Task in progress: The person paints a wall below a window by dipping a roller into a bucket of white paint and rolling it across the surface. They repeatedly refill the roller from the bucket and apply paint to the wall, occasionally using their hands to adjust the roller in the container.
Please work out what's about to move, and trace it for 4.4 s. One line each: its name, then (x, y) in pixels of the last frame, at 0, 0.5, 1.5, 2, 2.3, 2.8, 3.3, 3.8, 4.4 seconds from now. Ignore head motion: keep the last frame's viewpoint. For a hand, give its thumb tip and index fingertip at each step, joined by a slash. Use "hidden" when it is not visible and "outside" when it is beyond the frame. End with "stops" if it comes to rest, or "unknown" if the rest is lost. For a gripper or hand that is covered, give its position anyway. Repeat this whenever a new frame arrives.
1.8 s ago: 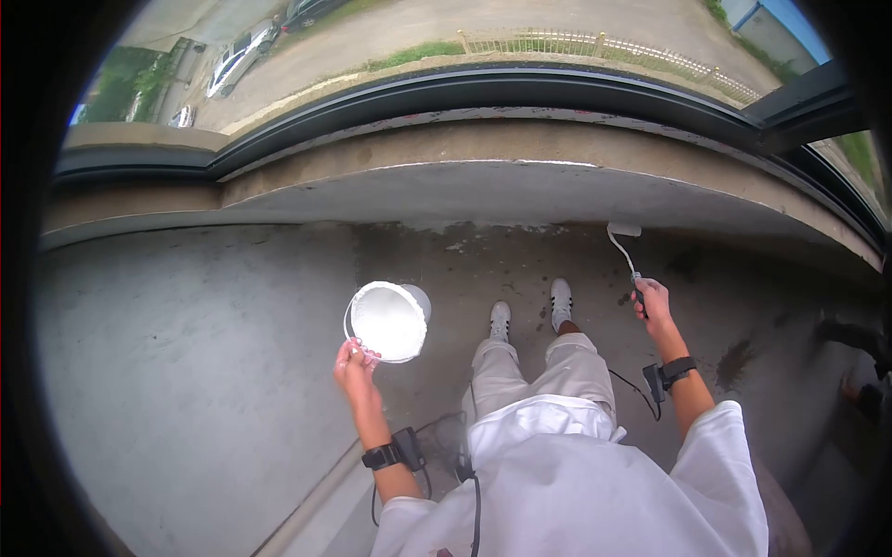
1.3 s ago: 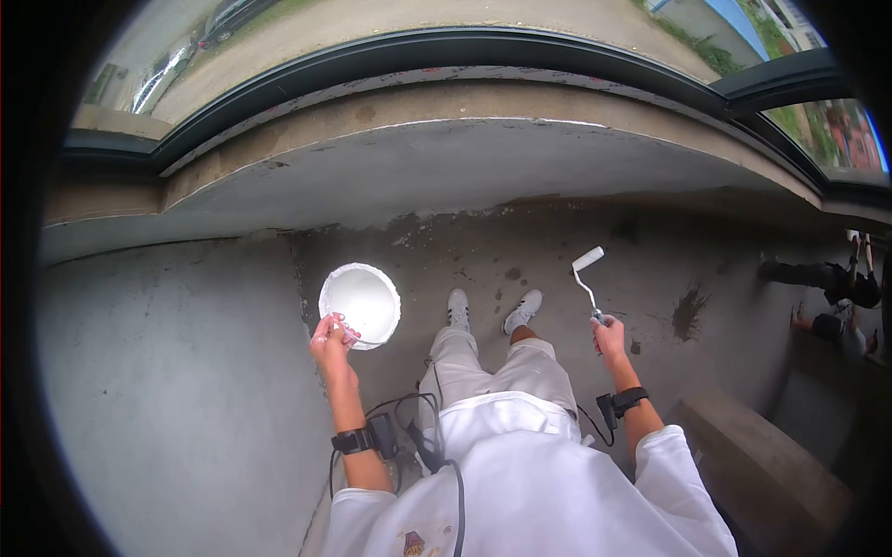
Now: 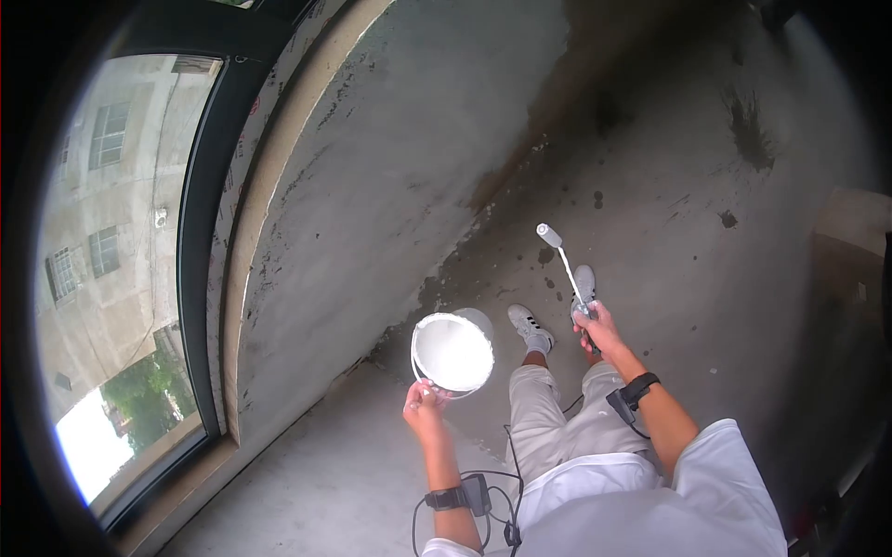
white paint bucket: (453, 351) (471, 337) (437, 326) (465, 300) (496, 269) (510, 245) (494, 261) (493, 279) (474, 264)
small paint roller with dark handle: (570, 274) (518, 226) (467, 237) (547, 258) (579, 248) (543, 213) (520, 194) (514, 208) (524, 244)
left hand: (427, 385)/(429, 382) (451, 367)/(454, 364) (414, 357)/(418, 357) (448, 325)/(451, 323) (476, 286)/(480, 285) (496, 253)/(499, 248) (483, 279)/(481, 269) (468, 283)/(467, 275) (467, 262)/(466, 256)
right hand: (578, 308)/(580, 316) (534, 247)/(535, 262) (482, 258)/(495, 256) (552, 277)/(554, 292) (585, 263)/(583, 277) (549, 218)/(547, 231) (524, 198)/(520, 210) (518, 209)/(521, 221) (550, 264)/(552, 260)

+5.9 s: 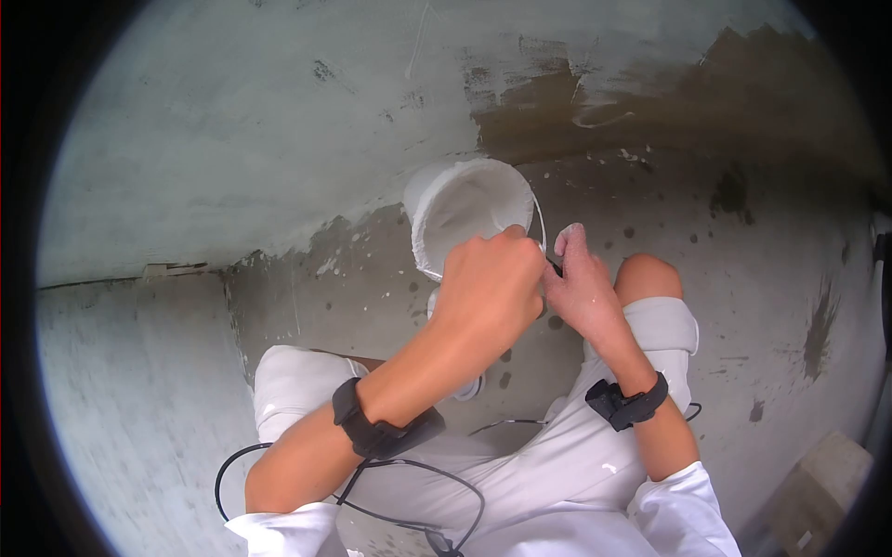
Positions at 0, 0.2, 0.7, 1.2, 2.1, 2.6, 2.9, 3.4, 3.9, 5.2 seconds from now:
white paint bucket: (471, 216) (469, 216) (490, 202) (510, 192) (483, 191) (481, 166) (430, 170) (395, 169) (399, 160) (355, 178)
small paint roller with dark handle: (513, 237) (501, 232) (513, 230) (513, 219) (509, 213) (560, 219) (556, 196) (535, 174) (540, 185) (547, 155)
left hand: (529, 270)/(522, 270) (536, 277)/(527, 278) (531, 259)/(533, 256) (531, 239)/(534, 236) (459, 133)/(465, 139) (436, 104)/(449, 112) (408, 97)/(416, 103) (346, 96)/(364, 101) (359, 86)/(370, 95) (305, 119)/(319, 127)
right hand: (545, 263)/(565, 252) (538, 267)/(559, 255) (536, 255)/(558, 258) (537, 248)/(558, 250) (548, 261)/(575, 262) (618, 290)/(635, 278) (612, 291)/(614, 268) (599, 287)/(602, 254) (589, 279)/(591, 256) (585, 225)/(582, 214)

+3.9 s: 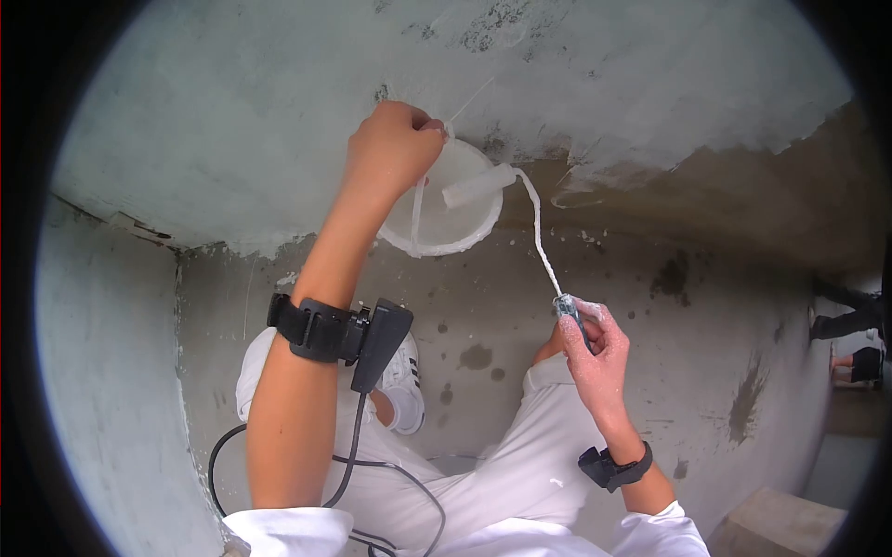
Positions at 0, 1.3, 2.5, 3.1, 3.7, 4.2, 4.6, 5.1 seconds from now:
white paint bucket: (442, 198) (400, 200) (329, 209) (331, 208) (324, 216) (330, 186) (337, 203) (332, 190)
small paint roller with dark handle: (539, 246) (550, 226) (531, 213) (483, 238) (485, 244) (552, 184) (503, 221) (501, 249)
left hand: (436, 128)/(434, 136) (380, 133)/(381, 144) (292, 148)/(295, 163) (290, 146)/(287, 158) (282, 151)/(282, 163) (286, 131)/(290, 146) stops
right hand: (565, 322)/(566, 306) (569, 281)/(564, 274) (552, 243)/(553, 245) (491, 250)/(493, 250) (490, 259)/(492, 259) (597, 212)/(596, 214) (521, 241)/(525, 239) (509, 266)/(504, 271)

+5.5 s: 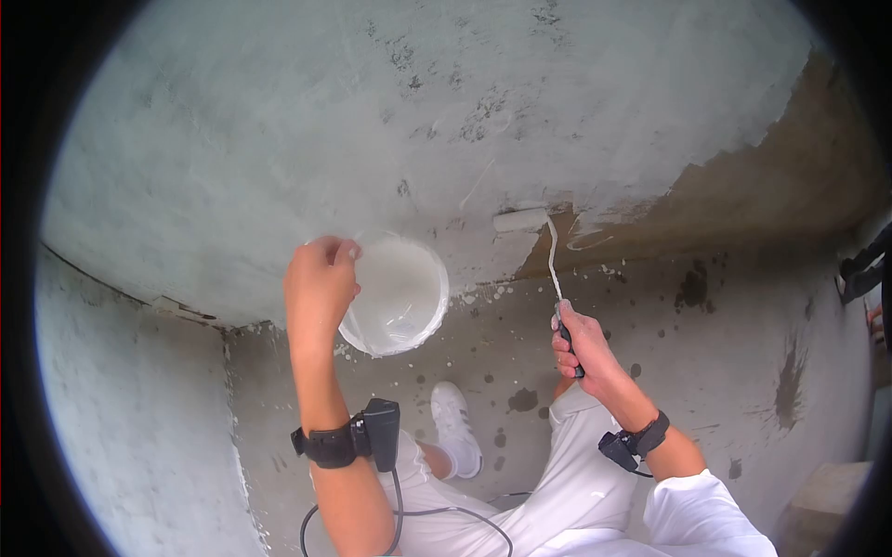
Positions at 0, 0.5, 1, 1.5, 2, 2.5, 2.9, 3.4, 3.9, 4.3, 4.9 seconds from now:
white paint bucket: (392, 294) (393, 288) (402, 294) (407, 295) (415, 283) (410, 341) (418, 304) (408, 330) (409, 307) (417, 310) (412, 326)
small paint roller with dark handle: (552, 270) (536, 283) (527, 269) (524, 274) (579, 245) (556, 303) (576, 279) (537, 302) (614, 254) (607, 250) (575, 277)
left hand: (348, 247)/(353, 257) (351, 249)/(355, 257) (355, 254)/(359, 266) (362, 253)/(364, 264) (360, 251)/(361, 268) (352, 303)/(355, 319) (366, 269)/(368, 283) (365, 290)/(366, 299) (367, 270)/(367, 281) (377, 271)/(375, 281) (369, 300)/(366, 315)
right hand: (566, 301)/(557, 331) (540, 316)/(535, 344) (530, 308)/(528, 333) (533, 307)/(529, 330) (588, 282)/(585, 311) (560, 323)/(558, 346) (589, 302)/(587, 327) (534, 314)/(536, 324) (637, 268)/(637, 292) (621, 278)/(617, 307) (582, 289)/(585, 309)

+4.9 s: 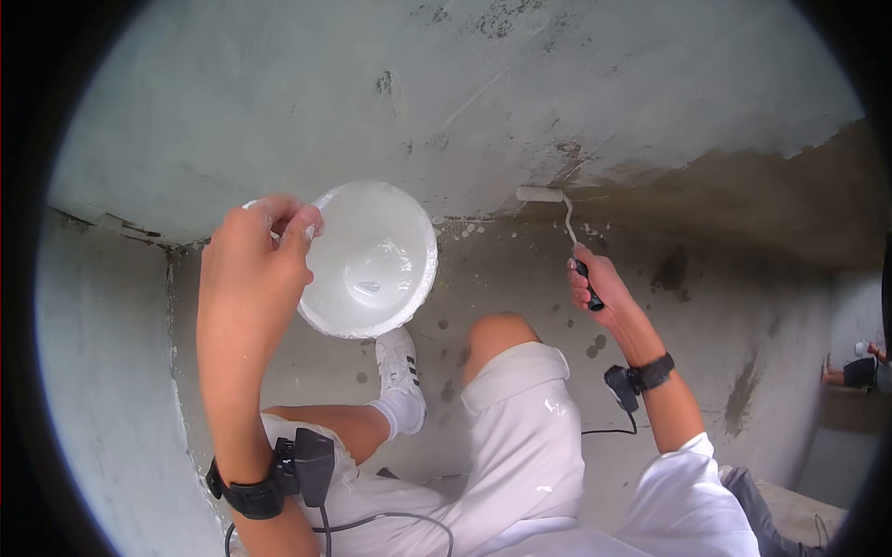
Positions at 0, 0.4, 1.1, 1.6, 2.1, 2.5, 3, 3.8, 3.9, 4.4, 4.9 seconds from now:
white paint bucket: (365, 259) (365, 273) (456, 253) (462, 308) (430, 246) (404, 222) (436, 204) (439, 203) (432, 206) (395, 244) (389, 240)
small paint roller with dark handle: (570, 230) (566, 236) (518, 313) (511, 294) (456, 278) (424, 275) (493, 287) (578, 217) (591, 222) (554, 238) (524, 247)
left hand: (309, 215)/(304, 236) (333, 211)/(321, 224) (451, 184)/(437, 183) (511, 247)/(498, 242) (463, 197)/(448, 208) (403, 142)/(400, 151) (410, 137)/(405, 145) (409, 137)/(403, 149) (401, 138)/(396, 149) (347, 190)/(344, 208) (346, 186)/(342, 203)
right hand: (576, 246)/(575, 269) (574, 249)/(574, 268) (606, 355)/(615, 341) (534, 301)/(536, 285) (474, 298)/(487, 286) (452, 303)/(460, 288) (557, 355)/(568, 334) (609, 297)/(619, 275) (613, 298)/(624, 281) (555, 284)/(555, 284) (537, 269)/(535, 280)

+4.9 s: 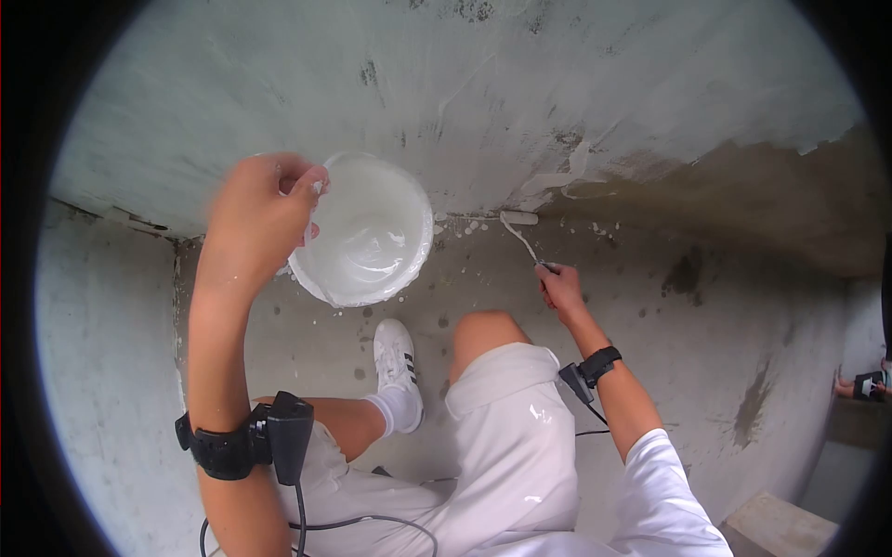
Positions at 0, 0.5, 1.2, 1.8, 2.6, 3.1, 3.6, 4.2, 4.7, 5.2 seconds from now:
white paint bucket: (362, 230) (374, 215) (327, 252) (331, 226) (355, 225) (342, 243) (313, 236) (322, 238) (299, 222) (328, 246)
small paint roller with dark handle: (525, 244) (616, 208) (536, 250) (571, 206) (566, 225) (550, 232) (520, 250) (499, 245) (553, 220) (519, 237)
left hand: (317, 174)/(316, 192) (334, 149)/(334, 163) (284, 198)/(282, 212) (286, 179)/(286, 190) (317, 167)/(313, 179) (296, 168)/(293, 172) (281, 167)/(272, 171) (284, 159)/(281, 160) (261, 150)/(257, 153) (279, 163)/(274, 172)
right hand: (538, 267)/(537, 279) (647, 264)/(633, 256) (542, 274)/(546, 271) (585, 258)/(561, 276) (578, 277)/(566, 298) (549, 273)/(544, 292) (535, 285)/(531, 301) (512, 263)/(507, 273) (584, 239)/(574, 256) (529, 250)/(529, 261)

